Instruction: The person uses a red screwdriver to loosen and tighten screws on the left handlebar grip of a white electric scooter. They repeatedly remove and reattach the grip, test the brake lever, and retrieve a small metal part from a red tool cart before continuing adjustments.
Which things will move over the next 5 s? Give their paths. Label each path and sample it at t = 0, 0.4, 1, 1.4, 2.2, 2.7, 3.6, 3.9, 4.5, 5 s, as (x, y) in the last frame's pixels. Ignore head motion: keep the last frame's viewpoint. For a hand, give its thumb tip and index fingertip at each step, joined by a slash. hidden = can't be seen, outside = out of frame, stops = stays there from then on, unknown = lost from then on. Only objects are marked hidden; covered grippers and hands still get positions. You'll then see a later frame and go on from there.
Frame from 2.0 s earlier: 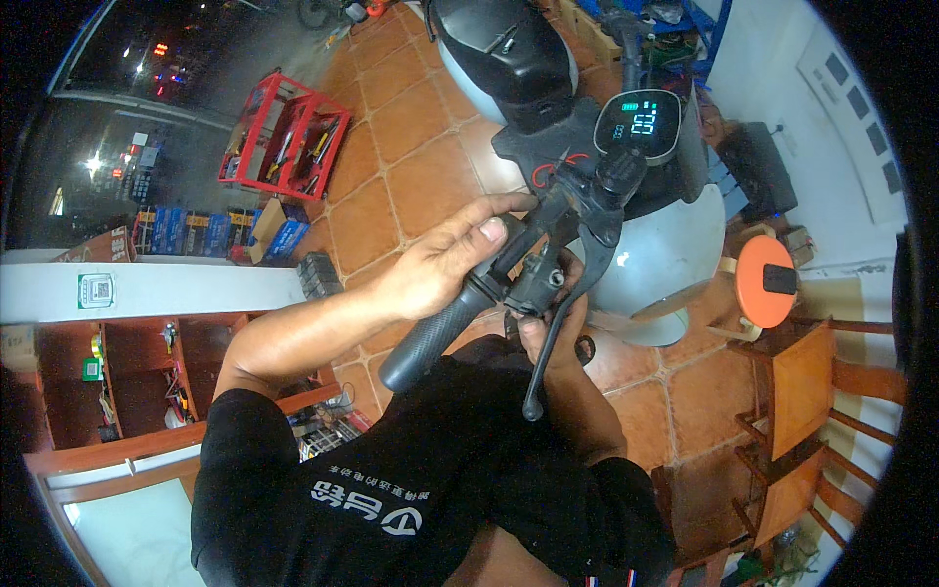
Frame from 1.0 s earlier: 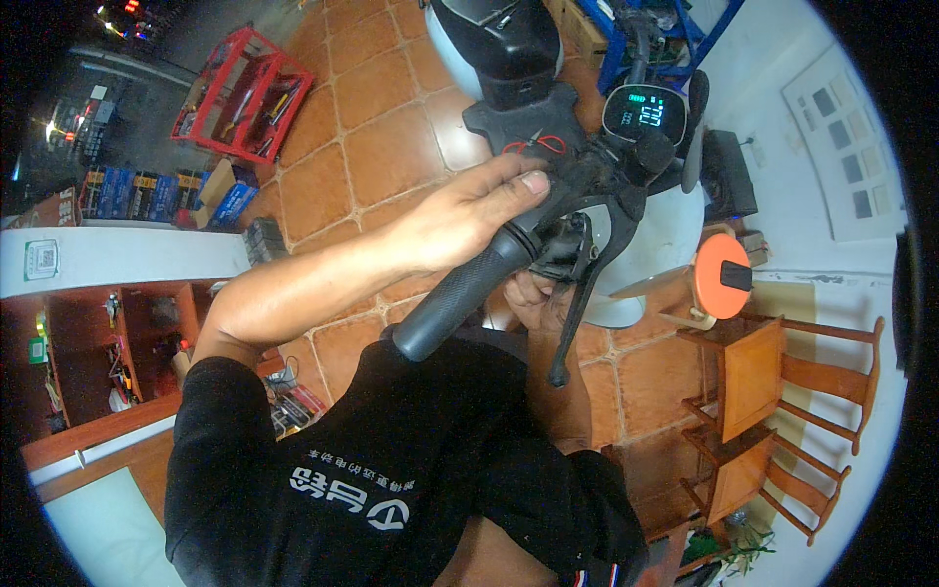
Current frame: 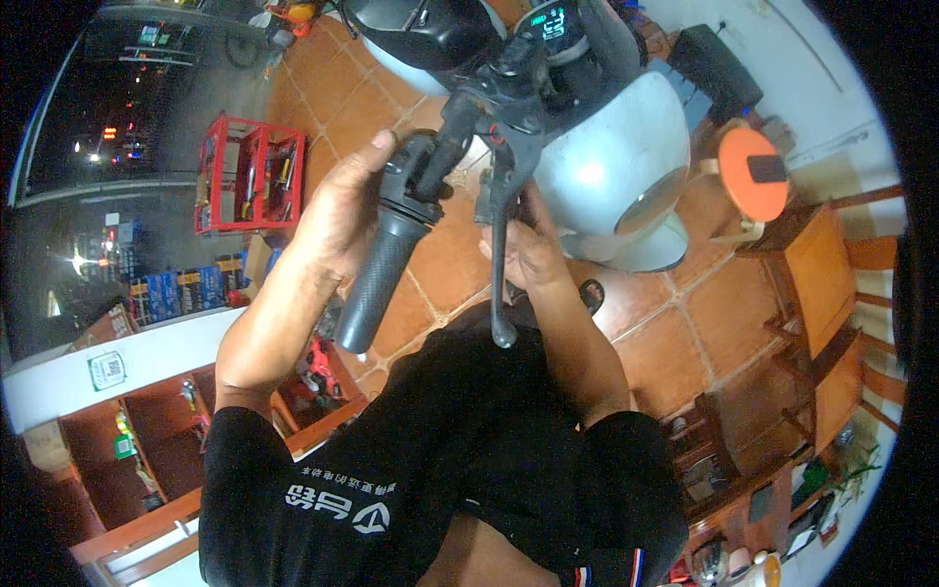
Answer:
black switch housing cover: (489, 201) (498, 205) (440, 230) hidden hidden hidden hidden hidden hidden hidden
black handlebar switch housing: (409, 170) (391, 169) (379, 165) (380, 155) (394, 166) stops
left hand: (379, 131)/(429, 140) (377, 115)/(437, 137) (415, 196)/(448, 200) (365, 194)/(376, 183) (386, 169)/(396, 170) (391, 167)/(398, 173) (392, 170)/(402, 173) (394, 172)/(406, 176) (391, 173)/(401, 174) (390, 182)/(402, 172)
right hand: (510, 227)/(499, 164) (506, 236)/(496, 171) (444, 268)/(460, 213) (452, 188)/(444, 185) (448, 163)/(441, 172) (446, 162)/(435, 168) (444, 174)/(439, 161) (444, 170)/(441, 163) (445, 164)/(438, 164) (436, 151)/(425, 154)

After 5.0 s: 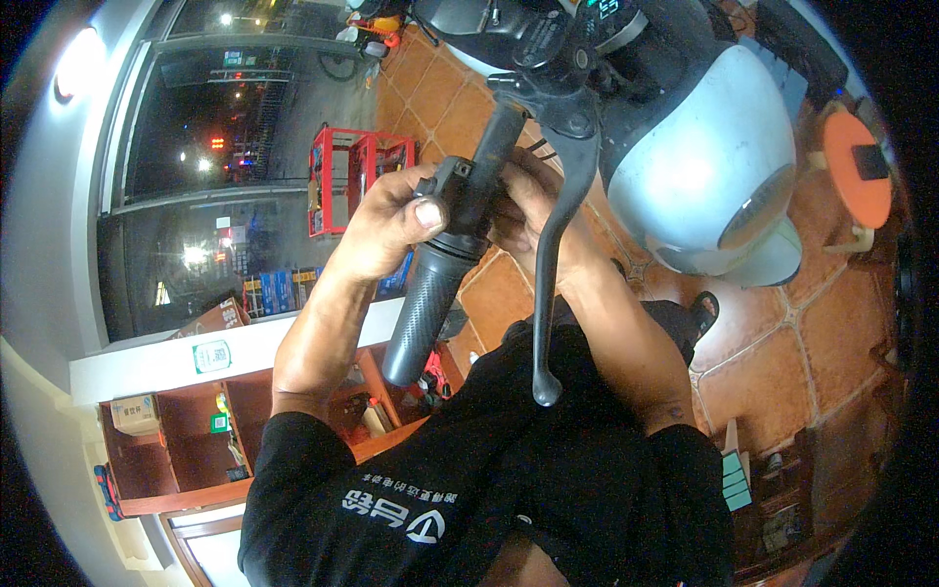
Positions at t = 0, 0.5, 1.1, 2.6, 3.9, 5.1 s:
left hand: (433, 210)/(465, 191) (434, 202)/(469, 195) (430, 195)/(469, 190) (434, 195)/(467, 186) (434, 200)/(468, 187) (461, 211)/(498, 198)
right hand: (499, 165)/(488, 169) (506, 202)/(513, 178) (502, 195)/(510, 183) (513, 182)/(523, 202) (502, 180)/(517, 194) (505, 274)/(515, 222)

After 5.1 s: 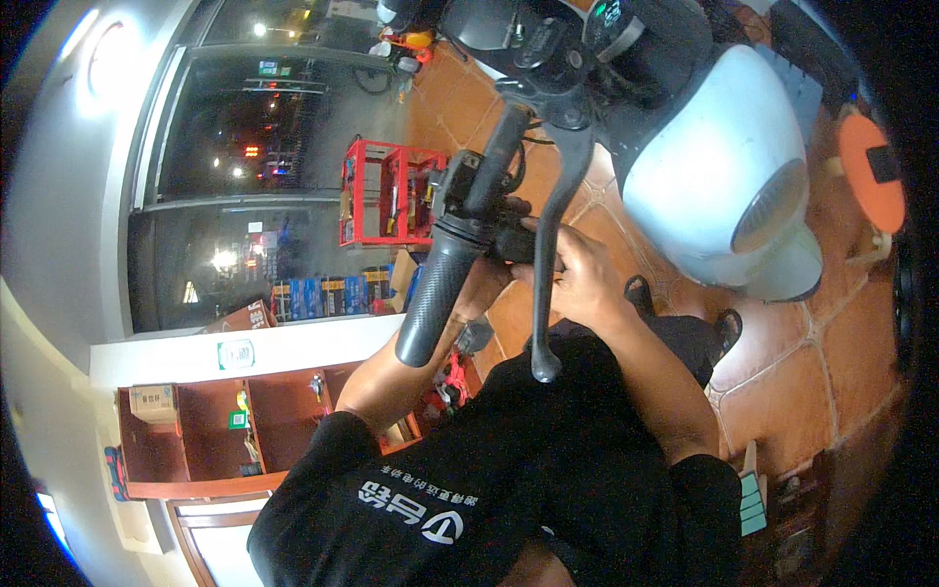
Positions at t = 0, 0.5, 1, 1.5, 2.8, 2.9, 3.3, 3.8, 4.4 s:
black switch housing cover: (515, 242) (522, 203) (485, 197) (488, 198) (486, 197) (481, 196) (475, 196) (469, 200) (435, 205)
black handlebar switch housing: (468, 188) (466, 188) (448, 185) (451, 187) hidden hidden hidden hidden hidden
left hand: (481, 213)/(517, 202) (392, 170)/(467, 158) (398, 155)/(478, 132) (420, 147)/(491, 136) (504, 211)/(488, 158) (503, 210)/(487, 158) (499, 204)/(483, 167) (488, 192)/(470, 178) (459, 197)/(423, 189)
right hand: (521, 274)/(531, 223) (523, 251)/(546, 196) (494, 257)/(520, 188) (507, 253)/(526, 190) (535, 206)/(527, 193) (528, 185)/(503, 199) (517, 191)/(479, 179) (490, 224)/(479, 206) (495, 230)/(468, 228)

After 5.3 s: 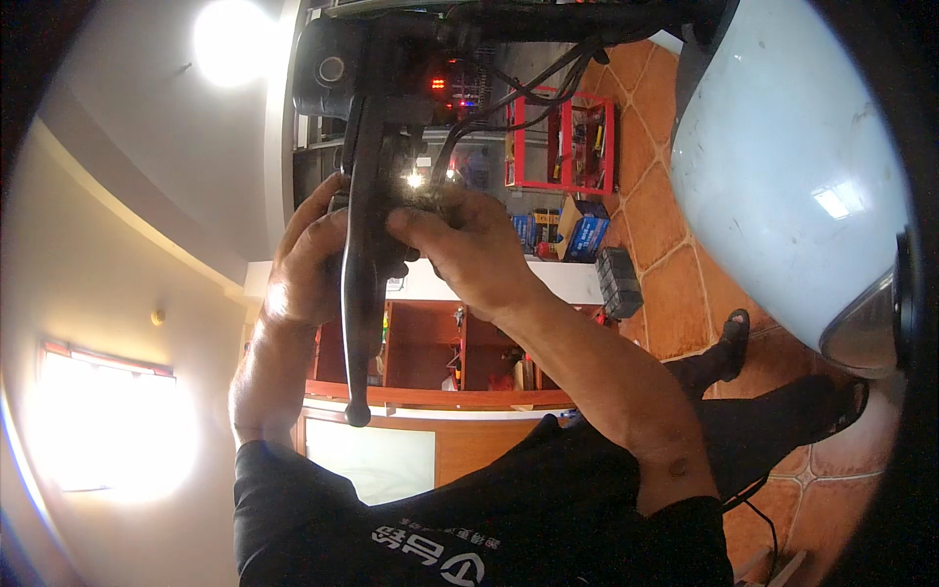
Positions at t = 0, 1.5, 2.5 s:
black handlebar switch housing: (346, 203) (349, 211) (442, 168)
left hand: (334, 213)/(374, 179) (362, 244)/(382, 171) (391, 150)/(473, 153)
right hand: (391, 219)/(385, 219) (396, 286)/(450, 188) (595, 227)/(641, 187)

